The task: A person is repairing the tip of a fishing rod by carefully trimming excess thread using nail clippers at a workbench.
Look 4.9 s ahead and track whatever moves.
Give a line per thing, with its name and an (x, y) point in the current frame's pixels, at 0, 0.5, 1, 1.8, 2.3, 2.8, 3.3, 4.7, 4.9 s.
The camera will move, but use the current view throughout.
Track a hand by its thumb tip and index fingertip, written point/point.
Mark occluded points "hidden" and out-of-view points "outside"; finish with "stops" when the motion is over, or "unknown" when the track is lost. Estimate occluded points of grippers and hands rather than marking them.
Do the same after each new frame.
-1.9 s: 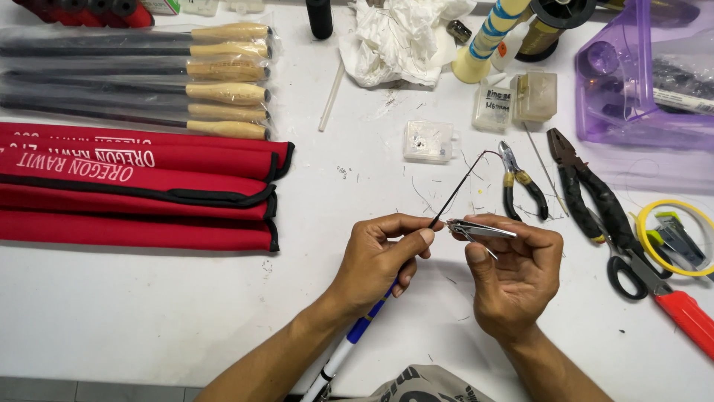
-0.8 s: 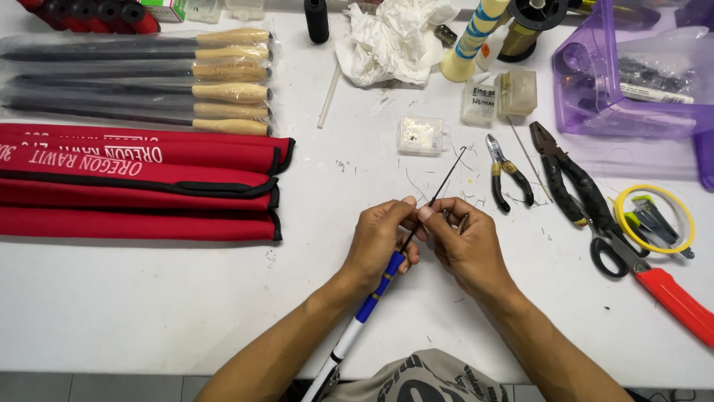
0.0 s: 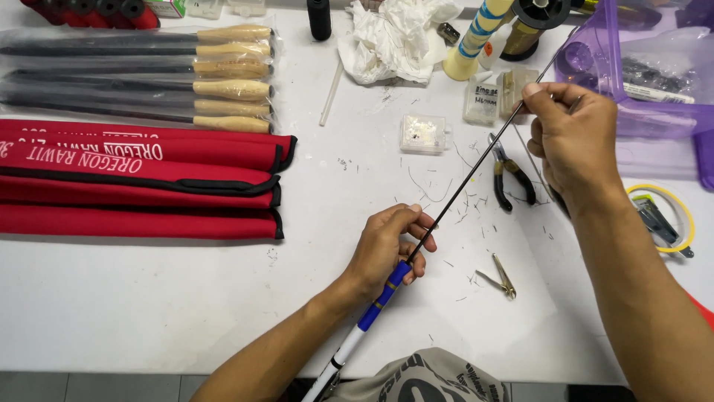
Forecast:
blue and white telescopic fishing rod: (402, 270) (399, 271) (402, 277) (386, 279) (385, 278) (386, 279) (380, 281) (305, 249) (306, 248)
silver nail clippers: hidden (604, 78) (657, 41) (505, 166) hidden hidden hidden (363, 155) (368, 151)
left hand: (419, 206)/(431, 229) (408, 230)/(424, 241) (434, 241)/(433, 248) (421, 221)/(433, 194) (418, 221)/(431, 195) (418, 219)/(430, 192) (417, 215)/(422, 198) (328, 157)/(335, 159) (329, 158)/(336, 159)
right hand: (526, 84)/(531, 100) (555, 60)/(556, 78) (598, 22)/(600, 39) (464, 153)/(460, 153) (475, 125)/(462, 137) (466, 141)/(453, 146) (447, 162)/(439, 162) (361, 166)/(373, 149) (367, 158)/(381, 141)

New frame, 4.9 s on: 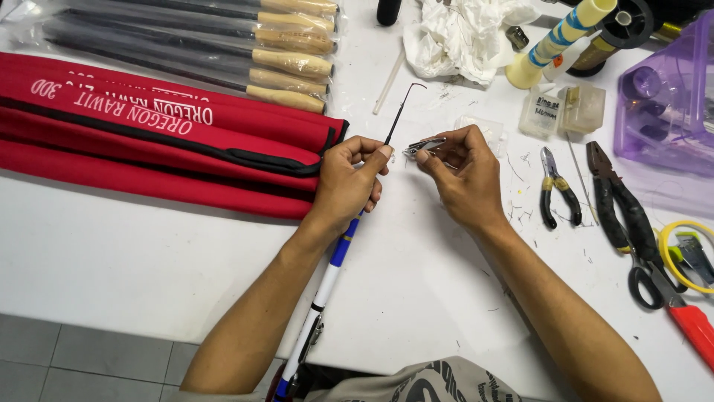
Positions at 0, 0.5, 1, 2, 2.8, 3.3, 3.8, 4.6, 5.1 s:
blue and white telescopic fishing rod: (347, 238) (348, 237) (348, 237) (348, 237) (348, 239) (367, 255) (365, 255) (371, 260) (416, 274)
silver nail clippers: (423, 147) (419, 147) (420, 147) (420, 146) (437, 142) (507, 135) (490, 137) (511, 146) (539, 215)
left hand: (386, 149)/(390, 151) (387, 150)/(390, 151) (387, 149)/(390, 151) (386, 148)/(390, 151) (389, 153)/(393, 154) (414, 174)/(418, 176) (413, 173)/(417, 176) (426, 180)/(430, 180) (483, 203)/(484, 200)
right hand: (421, 155)/(437, 140) (417, 155)/(432, 141) (419, 152)/(434, 140) (416, 154)/(429, 139) (435, 149)/(448, 137) (504, 140)/(522, 134) (487, 142)/(504, 137) (508, 154)/(526, 149) (531, 219)/(556, 218)

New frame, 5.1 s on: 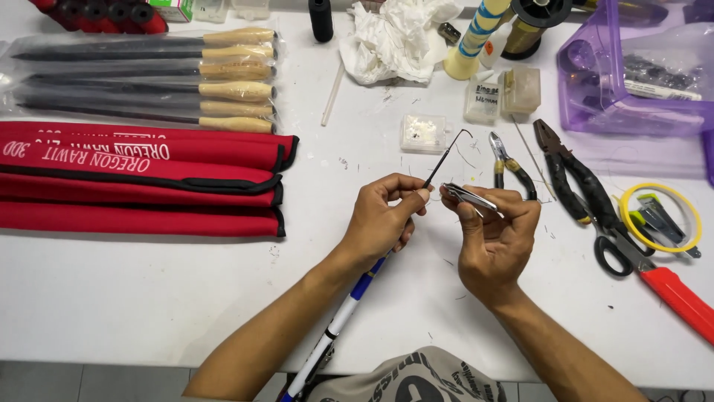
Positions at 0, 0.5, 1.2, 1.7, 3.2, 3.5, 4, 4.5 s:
silver nail clippers: (471, 199) (457, 201) (449, 202) (449, 202) (447, 203) (446, 204) (447, 203) (462, 198)
left hand: (424, 194)/(428, 191) (419, 198)/(423, 196) (415, 205)/(418, 204) (416, 205)/(419, 203) (416, 198)/(417, 202) (416, 199)/(418, 203) (414, 204)/(416, 209) (418, 196)/(420, 205)
right hand: (464, 204)/(487, 199) (453, 212)/(475, 206) (446, 213)/(469, 207) (444, 214)/(466, 206) (442, 215)/(464, 208) (440, 217)/(462, 207) (440, 216)/(462, 206) (453, 210)/(478, 198)

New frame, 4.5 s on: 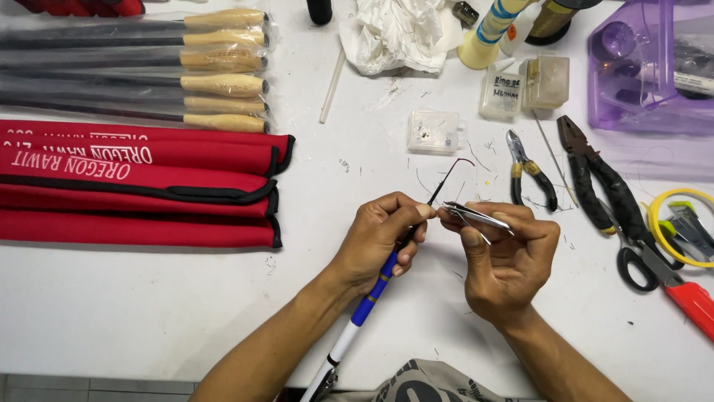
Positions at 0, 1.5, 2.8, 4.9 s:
blue and white telescopic fishing rod: (382, 283) (382, 285) (381, 283) (373, 295)
silver nail clippers: (477, 218) (463, 215) (466, 219) (447, 277)
right hand: (467, 231)/(496, 218) (459, 227)/(479, 216) (456, 232)/(481, 210) unknown

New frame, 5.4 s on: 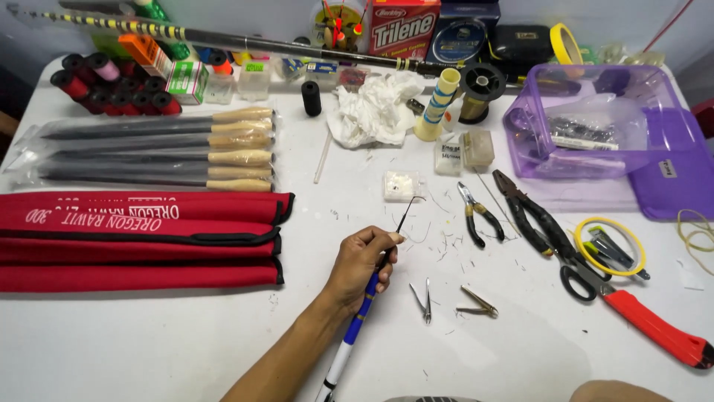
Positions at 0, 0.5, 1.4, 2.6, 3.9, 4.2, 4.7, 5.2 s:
blue and white telescopic fishing rod: (368, 297) (367, 293) (364, 293) (364, 304) (316, 288) (304, 276) stops
silver nail clippers: (424, 303) (424, 303) (424, 303) (424, 303) (424, 303) (397, 261) (356, 198) (347, 195)
left hand: (398, 237)/(399, 243) (398, 236)/(393, 248) (390, 228)/(403, 233) (394, 238)/(385, 230) (346, 212)/(350, 201) (324, 202)/(327, 190) (319, 206)/(323, 190) (315, 207)/(320, 189)

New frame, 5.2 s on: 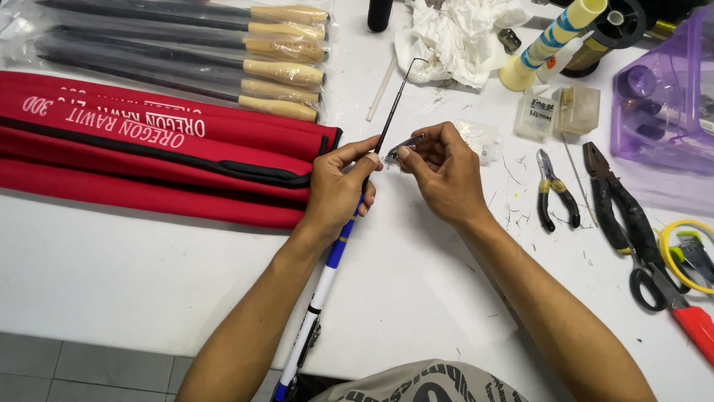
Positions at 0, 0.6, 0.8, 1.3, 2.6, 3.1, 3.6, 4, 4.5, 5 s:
blue and white telescopic fishing rod: (343, 238) (342, 238) (342, 238) (344, 241) (361, 252) (363, 252) (412, 275) (430, 285) (431, 286) (425, 289)
silver nail clippers: (406, 147) (401, 148) (401, 148) (472, 132) (484, 140) (490, 139) (525, 209) (535, 224) (532, 226) (525, 229)
left hand: (374, 158)/(381, 136) (373, 157)/(381, 136) (374, 157)/(381, 135) (377, 160)/(385, 138) (397, 176)/(406, 158) (401, 178)/(410, 161) (459, 208)/(465, 203) (480, 222)/(486, 218) stops
right hand: (402, 151)/(412, 140) (399, 150)/(410, 140) (400, 149)/(410, 140) (468, 137)/(481, 125) (485, 145)/(495, 137) (491, 145)/(502, 137) (517, 217)/(536, 206) (527, 234)/(549, 226) (523, 236)/(545, 226) (516, 239)/(538, 228)

